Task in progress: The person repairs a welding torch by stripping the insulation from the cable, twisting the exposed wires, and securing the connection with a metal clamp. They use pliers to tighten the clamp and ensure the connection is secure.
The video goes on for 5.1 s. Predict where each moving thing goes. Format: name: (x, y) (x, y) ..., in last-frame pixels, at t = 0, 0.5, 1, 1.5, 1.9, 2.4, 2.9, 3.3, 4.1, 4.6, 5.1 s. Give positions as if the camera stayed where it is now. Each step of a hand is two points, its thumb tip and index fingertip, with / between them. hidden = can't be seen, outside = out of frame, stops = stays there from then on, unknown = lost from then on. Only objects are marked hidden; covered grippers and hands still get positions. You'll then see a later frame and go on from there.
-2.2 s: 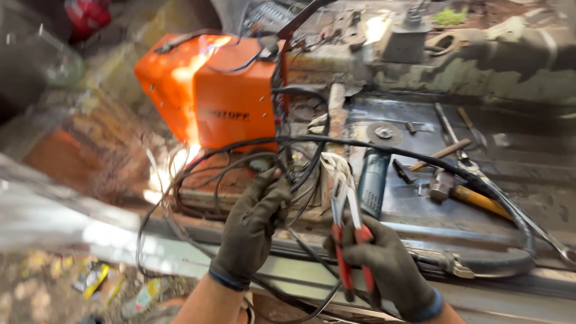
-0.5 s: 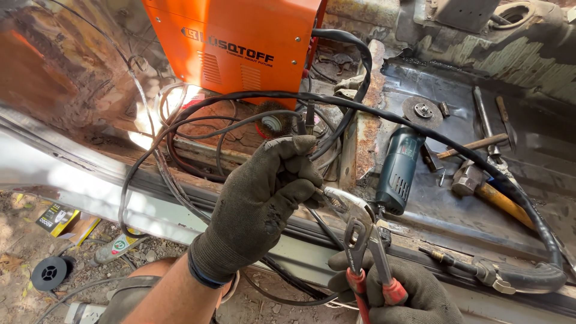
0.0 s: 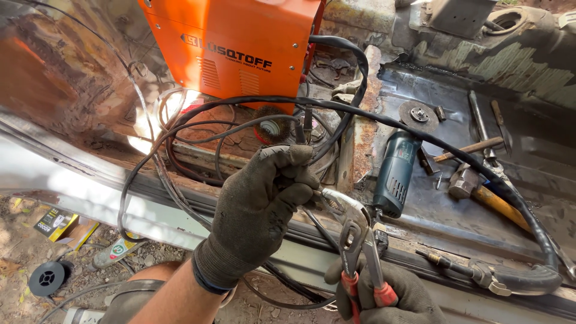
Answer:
red-handled groove-joint pliers: (362, 263) (364, 266) (368, 259) (358, 260) (355, 261) (359, 265) (368, 269) (366, 270) (381, 259) (377, 261) (405, 245)
small copper welding contact tip: (316, 192) (315, 195) (313, 189) (318, 191) (319, 193) (319, 196) (316, 206) (311, 198) (326, 214) (323, 214) (374, 271)
left hand: (306, 188)/(305, 157) (305, 187)/(305, 160) (304, 182)/(302, 158) (308, 184)/(304, 163) (305, 184)/(305, 166) (307, 188)/(309, 171) (309, 197)/(305, 175) (301, 187)/(300, 170) (321, 196)/(331, 185) (319, 195)/(329, 185) (374, 258)/(371, 233)
right hand: (360, 323)/(336, 278) (379, 275)/(367, 261) outside/(327, 268) outside/(326, 282) (348, 318)/(332, 277) (365, 318)/(331, 280) (368, 295)/(376, 317) (379, 323)/(339, 294) outside/(345, 273) outside/(348, 273) (367, 276)/(409, 292)

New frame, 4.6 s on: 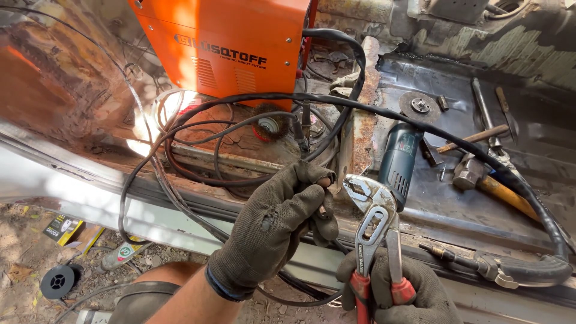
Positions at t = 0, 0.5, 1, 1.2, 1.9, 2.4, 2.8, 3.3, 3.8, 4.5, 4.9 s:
red-handled groove-joint pliers: (380, 257) (420, 238) (432, 241) (426, 246) (419, 247) (415, 249) (460, 243) (512, 233) (453, 215) (458, 200) (458, 200)
small copper welding contact tip: (322, 211) (376, 268) (382, 269) hidden hidden hidden hidden hidden hidden hidden hidden
left hand: (317, 192)/(328, 181) (376, 255)/(372, 229) (390, 295)/(389, 252) (386, 294)/(386, 276) (384, 307)/(388, 284) (378, 277)/(379, 266) (318, 195)/(326, 200) (328, 166)/(338, 173) (345, 185)/(349, 181) (361, 193)/(358, 192) (369, 208)/(365, 209)
right hand: outside/(351, 269) (370, 272)/(413, 287) (373, 264)/(397, 278) (360, 260)/(406, 286) (353, 266)/(404, 284) (359, 261)/(389, 276) (415, 249)/(380, 231) (481, 221)/(455, 204) (462, 222)/(457, 203) (432, 175)/(441, 170) (448, 168)/(446, 161)

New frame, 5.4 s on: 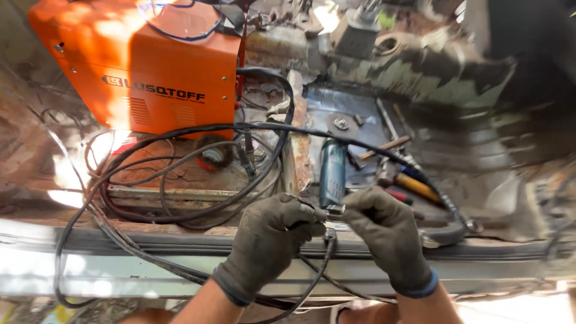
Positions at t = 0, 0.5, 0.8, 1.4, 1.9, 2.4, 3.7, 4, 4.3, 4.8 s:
small copper welding contact tip: (322, 219) (322, 220) (312, 221) (300, 220) (301, 220) (303, 222) (294, 224) (294, 226) (295, 226) (303, 228)
thin silver screw: (338, 210) (334, 224) (321, 225) (309, 226) (309, 227) (305, 231) (300, 236) (301, 236) stops
left hand: (325, 230)/(326, 220) (316, 216)/(323, 214) (305, 214)/(312, 213) (296, 209)/(300, 219) (295, 212)/(300, 219) (299, 213)/(303, 219) (289, 213)/(298, 222) (288, 214)/(297, 225) (288, 215)/(298, 222) (299, 216)/(303, 223)
right hand: (347, 211)/(349, 206) (340, 230)/(353, 229) (329, 228)/(329, 213) (323, 233)/(315, 227) (321, 234)/(312, 227) (318, 235)/(311, 229) (313, 241)/(313, 249) (316, 241)/(314, 242) (314, 241)/(310, 234) (317, 239)/(317, 247)

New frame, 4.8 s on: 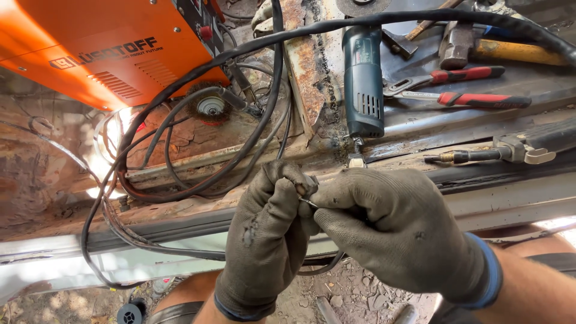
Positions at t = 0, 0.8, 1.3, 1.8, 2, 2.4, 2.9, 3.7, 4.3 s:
small copper welding contact tip: (300, 196) (298, 188) (301, 191) (302, 187) hidden hidden hidden hidden (313, 203)
thin silver screw: (310, 202) (307, 192) (307, 195) (309, 193) hidden hidden hidden hidden (323, 204)
left hand: (288, 183)/(302, 187) (286, 176)/(300, 186) (290, 180)/(305, 188) (288, 179)/(300, 187) (290, 180)/(300, 194) (294, 196)/(311, 213) (313, 218)/(304, 208) (291, 202)/(294, 208) (297, 202)/(298, 209)
right hand: (320, 211)/(321, 224) (319, 209)/(315, 198) (315, 212)/(317, 222) (316, 208)/(316, 204) (321, 209)/(325, 210) (330, 216)/(322, 204) (339, 211)/(330, 200) (333, 205)/(333, 197) (334, 210)/(333, 193)

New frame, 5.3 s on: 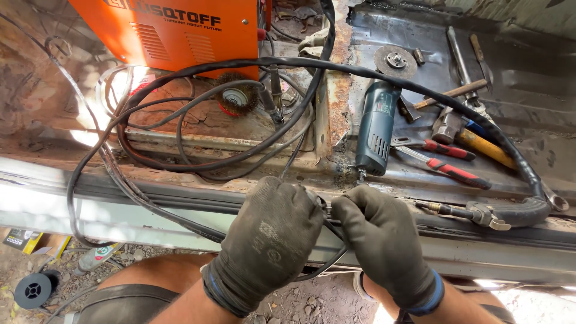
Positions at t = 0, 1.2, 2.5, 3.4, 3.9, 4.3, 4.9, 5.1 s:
small copper welding contact tip: (326, 214) (324, 206) hidden (330, 204) (329, 203) (335, 215) (345, 237) (346, 239)
thin silver screw: (334, 221) (344, 206) hidden (337, 207) (347, 217) (357, 227) (376, 245) (376, 247)
left hand: (312, 218)/(308, 220) (307, 213)/(312, 213) (285, 191)/(296, 185) (321, 203)/(315, 210) (325, 204)/(315, 209) (300, 179)/(296, 181) (347, 234)/(343, 230) (347, 234)/(350, 234)
right hand: (337, 200)/(348, 228) (341, 210)/(335, 200) (339, 194)/(337, 187) (342, 194)/(356, 225) (343, 206)/(357, 243) outside/(460, 213) (360, 245)/(356, 236) (361, 250)/(355, 240)

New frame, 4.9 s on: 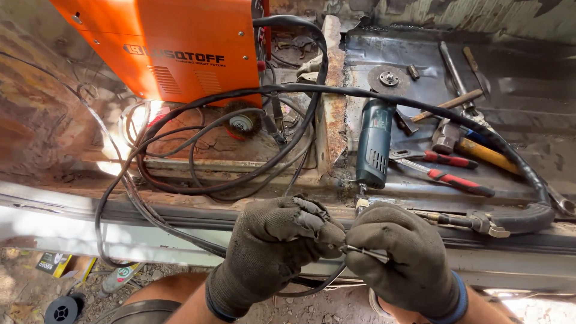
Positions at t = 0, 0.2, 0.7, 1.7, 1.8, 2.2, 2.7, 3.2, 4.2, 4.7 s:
small copper welding contact tip: (337, 248) (336, 249) (307, 204) (300, 196) (306, 200) (331, 221) (328, 220) (330, 222) (327, 226) hidden
thin silver screw: (367, 254) (367, 255) (353, 241) (349, 239) (350, 235) (349, 221) (342, 220) (344, 223) (336, 226) hidden
left hand: (338, 245)/(333, 241) (336, 244)/(340, 244) (303, 203)/(325, 201) (290, 184)/(312, 189) (306, 194)/(324, 199) (326, 222)/(338, 209) (310, 227)/(325, 225) (305, 233)/(326, 230) (298, 241)/(321, 222) (308, 242)/(304, 247)
right hand: (351, 254)/(350, 246) (352, 259)/(348, 250) (356, 247)/(346, 237) (351, 243)/(342, 233) (351, 241)/(344, 221) (360, 222)/(351, 196) (350, 228)/(347, 208) (350, 228)/(345, 212) (339, 229)/(334, 218) (333, 237)/(349, 260)

